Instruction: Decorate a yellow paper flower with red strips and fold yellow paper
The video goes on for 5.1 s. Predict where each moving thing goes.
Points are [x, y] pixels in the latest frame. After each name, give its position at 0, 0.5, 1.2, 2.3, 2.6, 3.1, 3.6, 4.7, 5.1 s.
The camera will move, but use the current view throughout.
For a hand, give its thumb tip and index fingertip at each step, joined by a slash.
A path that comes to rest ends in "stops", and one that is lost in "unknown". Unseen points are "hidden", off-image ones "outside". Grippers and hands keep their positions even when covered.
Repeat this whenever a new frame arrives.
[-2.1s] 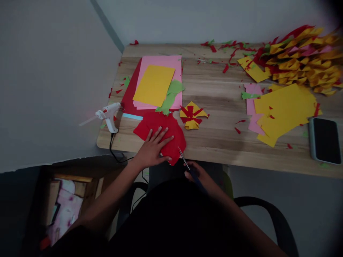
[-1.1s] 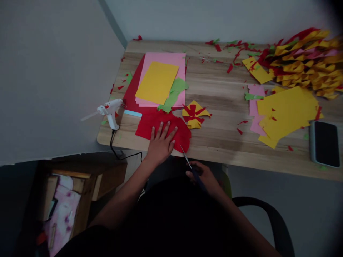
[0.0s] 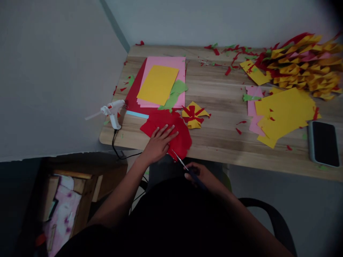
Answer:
scissors with dark blue handles: [189, 171] [185, 171] [203, 170] [194, 167] [196, 169] [186, 171] [186, 170] [180, 163] [185, 167]
large red paper sheet with cut edges: [168, 133] [168, 132] [169, 133] [169, 134] [169, 134] [162, 132] [161, 135] [162, 138] [163, 139]
left hand: [166, 144]/[178, 132] [163, 143]/[178, 132] [162, 144]/[178, 136] [163, 144]/[179, 138] [165, 143]/[178, 138] [169, 138]/[172, 130] [168, 141]/[165, 131] [165, 145]/[166, 135] [165, 145]/[166, 135]
right hand: [182, 176]/[185, 171] [179, 177]/[182, 171] [196, 173]/[197, 172] [188, 170]/[189, 167] [191, 175]/[192, 169] [181, 175]/[182, 169] [180, 173]/[182, 168] [173, 165]/[177, 161] [178, 168]/[181, 165]

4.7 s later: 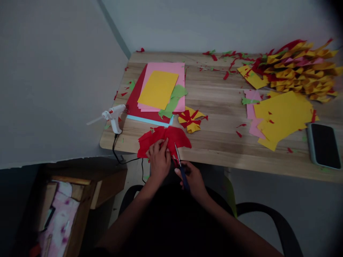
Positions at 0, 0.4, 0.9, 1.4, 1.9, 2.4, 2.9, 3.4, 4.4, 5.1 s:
scissors with dark blue handles: [181, 168] [187, 172] [187, 172] [183, 168] [187, 171] [190, 174] [189, 169] [189, 169] [189, 168] [189, 173]
large red paper sheet with cut edges: [163, 142] [164, 143] [163, 143] [163, 143] [164, 143] [161, 142] [157, 142] [145, 138] [145, 136] [140, 90]
left hand: [166, 149]/[167, 139] [167, 149]/[167, 139] [166, 149]/[167, 140] [166, 149]/[167, 139] [165, 149]/[167, 140] [166, 149]/[166, 139] [162, 145]/[164, 142] [149, 139]/[150, 133] [155, 144]/[157, 140] [167, 105]/[171, 103]
right hand: [175, 170]/[178, 166] [180, 173]/[183, 170] [181, 175]/[182, 172] [176, 170]/[178, 167] [181, 173]/[182, 170] [184, 176]/[184, 173] [185, 169]/[184, 169] [185, 170]/[185, 170] [184, 171]/[185, 169] [185, 181]/[184, 171]

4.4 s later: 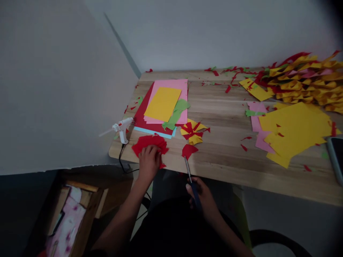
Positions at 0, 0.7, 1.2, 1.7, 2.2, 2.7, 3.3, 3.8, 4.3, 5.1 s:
scissors with dark blue handles: [191, 181] [191, 188] [213, 110] [224, 104] [208, 110] [205, 112] [204, 109] [203, 108] [209, 104] [202, 109]
large red paper sheet with cut edges: [150, 146] [147, 105] [152, 115] stops
small red paper piece: [189, 151] [189, 151] [189, 153] [194, 103] [202, 97] [197, 97] [193, 98] [193, 99] [191, 99] [189, 99]
left hand: [158, 155]/[160, 151] [169, 119]/[173, 117] [185, 154]/[185, 154] [197, 102]/[191, 100] [205, 97]/[200, 99] [200, 98]/[195, 98] [198, 97]/[194, 97] [197, 96]/[194, 100] [196, 95]/[193, 100] [193, 95]/[191, 99]
right hand: [185, 185]/[188, 183] [186, 195]/[186, 185] [215, 116]/[217, 107] [215, 106]/[224, 98] [201, 111]/[206, 101] [201, 115]/[202, 103] [201, 112]/[201, 107] [199, 114]/[202, 103] [202, 109]/[206, 102] [199, 112]/[200, 105]

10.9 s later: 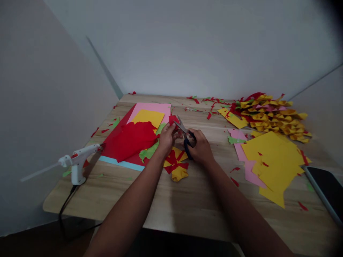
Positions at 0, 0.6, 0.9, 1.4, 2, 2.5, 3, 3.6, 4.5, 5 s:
small red paper piece: [174, 121] [172, 121] [173, 121] [174, 121] [172, 120] [172, 120] [174, 122] [174, 123] [170, 124] [167, 127]
left hand: [178, 123]/[176, 125] [177, 121]/[176, 125] [178, 122]/[175, 126] [179, 124]/[177, 126] [178, 123]/[176, 125] [180, 123]/[177, 127] [179, 123]/[176, 129] [179, 124]/[176, 129] [179, 125]/[178, 122] [161, 116]/[173, 125]

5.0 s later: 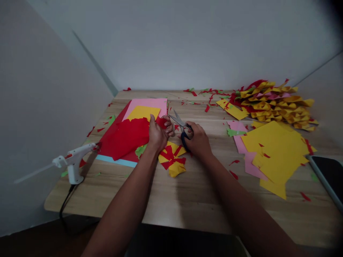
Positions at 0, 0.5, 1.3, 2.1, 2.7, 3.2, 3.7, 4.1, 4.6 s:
scissors with dark blue handles: [183, 128] [185, 127] [182, 129] [184, 130] [191, 125] [202, 127] stops
small red paper piece: [161, 123] [166, 121] [172, 119] [169, 119] [175, 120] [182, 134] [181, 140] [177, 149] [187, 146]
yellow paper flower with red strips: [174, 158] [174, 158] [174, 158] [174, 158] [174, 158] [174, 158] [177, 160] [182, 169] [183, 170]
left hand: [154, 112]/[168, 121] [164, 117]/[166, 122] [174, 118]/[172, 119] [171, 117]/[170, 119] [175, 118]/[173, 117] [183, 137]/[187, 124] [185, 182]/[186, 170] [176, 177]/[180, 172] [176, 177]/[180, 173]
right hand: [181, 134]/[185, 125] [181, 133]/[186, 123] [178, 138]/[181, 125] [180, 134]/[183, 126] [191, 131]/[196, 121] [185, 138]/[180, 127] [182, 139]/[183, 138] [179, 149]/[180, 149] [188, 146]/[189, 143]

